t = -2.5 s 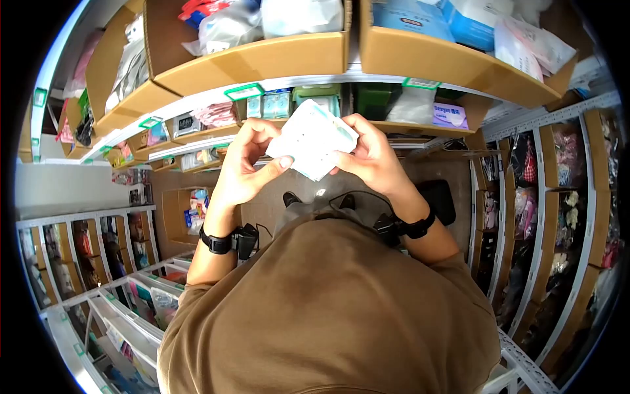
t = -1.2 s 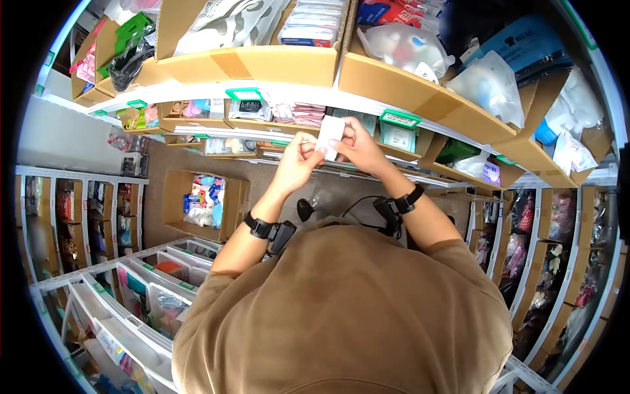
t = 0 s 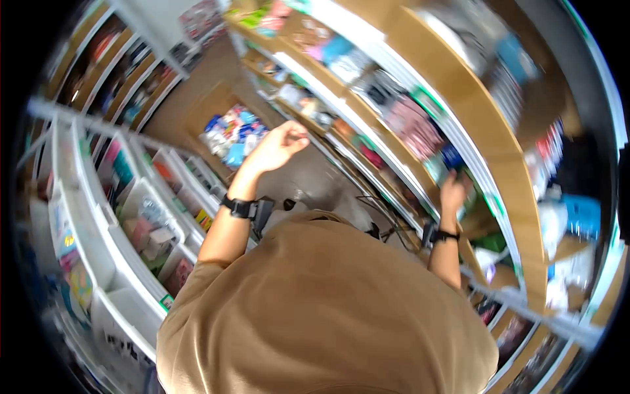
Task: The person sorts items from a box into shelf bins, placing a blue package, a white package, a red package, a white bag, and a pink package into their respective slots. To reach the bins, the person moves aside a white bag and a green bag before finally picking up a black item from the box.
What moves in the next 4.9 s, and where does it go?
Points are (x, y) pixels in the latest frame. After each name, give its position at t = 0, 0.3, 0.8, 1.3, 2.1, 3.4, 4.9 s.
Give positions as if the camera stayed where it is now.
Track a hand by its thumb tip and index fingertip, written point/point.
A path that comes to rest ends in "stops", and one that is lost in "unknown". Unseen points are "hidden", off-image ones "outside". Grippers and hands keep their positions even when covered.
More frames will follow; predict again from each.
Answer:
light blue cartoon towel package: (235, 154) (235, 154) (235, 154) (235, 154) (228, 144) (165, 11) (489, 46)
left hand: (305, 140)/(304, 132) (262, 124)/(260, 121) (216, 137)/(218, 139) (232, 145)/(229, 150) (226, 145)/(222, 147) (143, 25)/(152, 20) (444, 26)/outside
right hand: (453, 168)/(462, 168) (333, 113)/(335, 108) (251, 119)/(255, 119) (244, 132)/(248, 131) (246, 125)/(251, 126) (182, 6)/outside (430, 145)/(491, 44)

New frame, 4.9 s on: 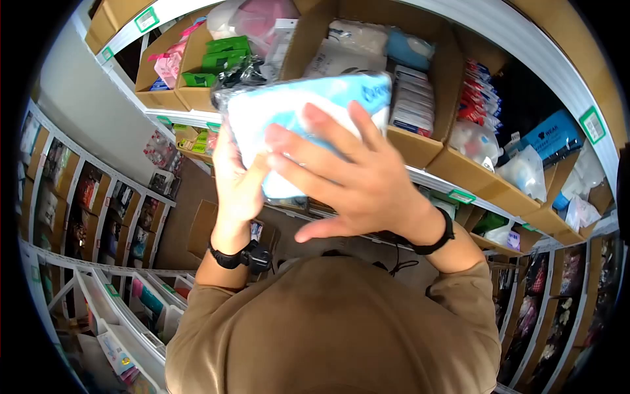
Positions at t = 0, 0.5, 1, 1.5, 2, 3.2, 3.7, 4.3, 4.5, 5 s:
light blue cartoon towel package: (305, 128) (382, 143) (388, 113) (390, 44) (397, 40) (406, 50) stops
row of small plastic floss boxes: (412, 100) (412, 100) (412, 100) (412, 100) (412, 100) (412, 100) (404, 89) (402, 94) stops
left hand: (272, 139)/(253, 103) (336, 133)/(293, 74) (351, 135)/(333, 80) (359, 86)/(341, 53) (353, 95)/(348, 82) (357, 93)/(346, 80) (358, 94)/(344, 80) (282, 132)/(284, 129) (239, 196)/(242, 193) (209, 213)/(213, 217)
right hand: (290, 240)/(278, 153) (397, 151)/(416, 103) (410, 127)/(433, 93) (407, 30)/(409, 19) (395, 12)/(401, 8) (398, 105)/(385, 79) (411, 116)/(393, 98) (317, 144)/(303, 117) (251, 213)/(244, 197) (189, 212)/(192, 209)

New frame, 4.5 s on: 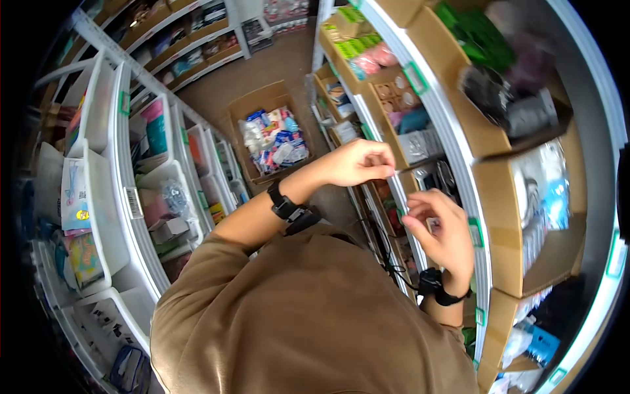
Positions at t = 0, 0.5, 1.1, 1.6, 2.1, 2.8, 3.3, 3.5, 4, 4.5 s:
blue Deeyeo wet wipes pack: hidden hidden (252, 106) (257, 113) (263, 83) (268, 7) (346, 24) (406, 61) (470, 131) (478, 174)
left hand: (390, 171)/(391, 168) (293, 109)/(292, 116) (257, 117)/(252, 113) (253, 114)/(253, 114) (262, 84)/(260, 82) (259, 3)/(264, 2) (340, 13)/(344, 6) (405, 48)/(410, 39) (470, 107)/(479, 106) (487, 161)/(485, 160)
right hand: (405, 219)/(413, 197) (287, 98)/(292, 98) (299, 122)/(304, 121) (300, 121)/(304, 121) (268, 88)/(273, 87) (259, 23)/(269, 18) (337, 48)/(344, 37) (392, 88)/(399, 74) (457, 158)/(456, 144) (455, 198)/(460, 187)

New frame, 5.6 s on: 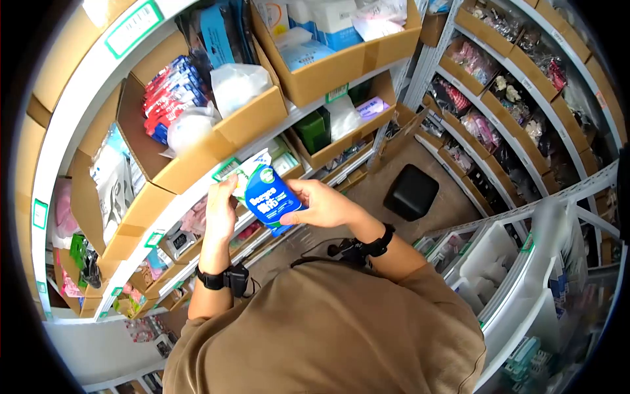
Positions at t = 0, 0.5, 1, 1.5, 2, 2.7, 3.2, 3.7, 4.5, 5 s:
blue Deeyeo wet wipes pack: (266, 193) (273, 207) (267, 176) (293, 172) (279, 188) (233, 185) (235, 184) hidden hidden hidden
cardboard bin of wipes and tissues: (279, 163) (279, 163) (257, 180) (262, 178) (269, 193) (265, 195) (266, 190) (259, 180) (220, 203) (220, 203)
left hand: (226, 171)/(234, 183) (247, 190)/(260, 205) (253, 211)/(241, 199) (242, 206)/(243, 202) (266, 234)/(263, 229) (264, 233)/(263, 229) (262, 229)/(259, 224) (239, 198)/(240, 190) (188, 330)/(187, 328) (206, 352)/(207, 351)
right hand: (279, 218)/(274, 199) (283, 217)/(272, 208) (276, 186)/(273, 176) (303, 181)/(304, 170) (294, 189)/(288, 179) (248, 187)/(239, 183) (306, 223)/(302, 218) (282, 182)/(281, 181) (179, 320)/(180, 317) (195, 329)/(197, 327)

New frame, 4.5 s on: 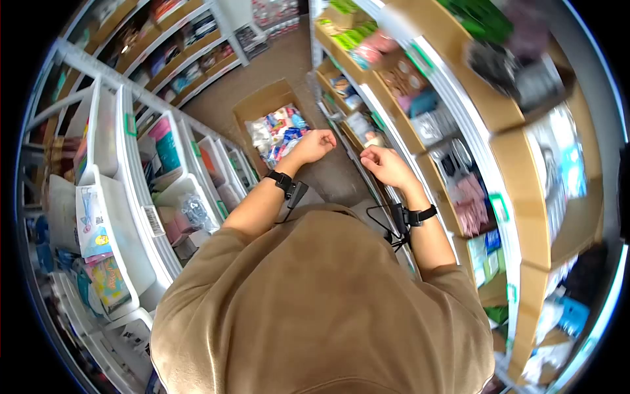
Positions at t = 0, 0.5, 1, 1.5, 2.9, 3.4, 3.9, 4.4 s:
light blue cartoon towel package: (298, 121) (298, 121) (298, 121) (298, 122) outside outside outside (378, 3)
left hand: (331, 145)/(333, 144) (274, 133)/(276, 133) (288, 118)/(285, 116) (304, 128)/(299, 124) outside outside outside outside
right hand: (364, 158)/(366, 156) (309, 124)/(311, 126) (309, 124)/(314, 119) (315, 125)/(317, 123) outside outside outside (453, 3)/outside

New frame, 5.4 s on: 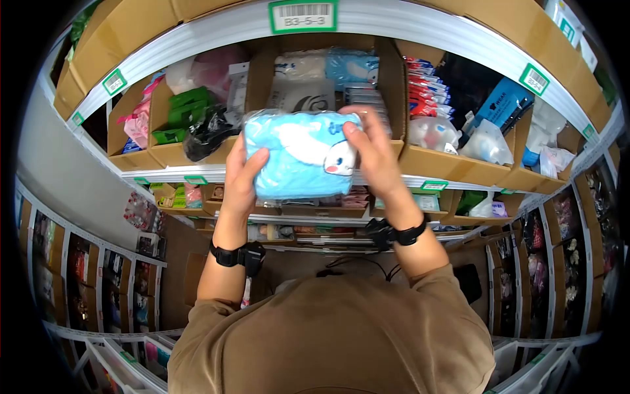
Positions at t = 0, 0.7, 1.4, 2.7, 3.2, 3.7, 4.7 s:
light blue cartoon towel package: (300, 155) (369, 63) (342, 63) (294, 71) stops
row of small plastic floss boxes: (368, 103) (368, 103) (368, 103) (364, 120) (362, 111) (365, 116) (365, 116)
left hand: (263, 146)/(266, 119) (361, 61)/(340, 60) (357, 120)/(363, 88) (304, 126)/(288, 128) (329, 129)/(334, 128) (329, 130)/(337, 124) (328, 131)/(336, 130)
right hand: (351, 119)/(341, 109) (365, 55)/(373, 36) (345, 61)/(348, 43) (342, 130)/(364, 105) (349, 133)/(373, 97) (352, 129)/(376, 92) (381, 140)/(372, 125)

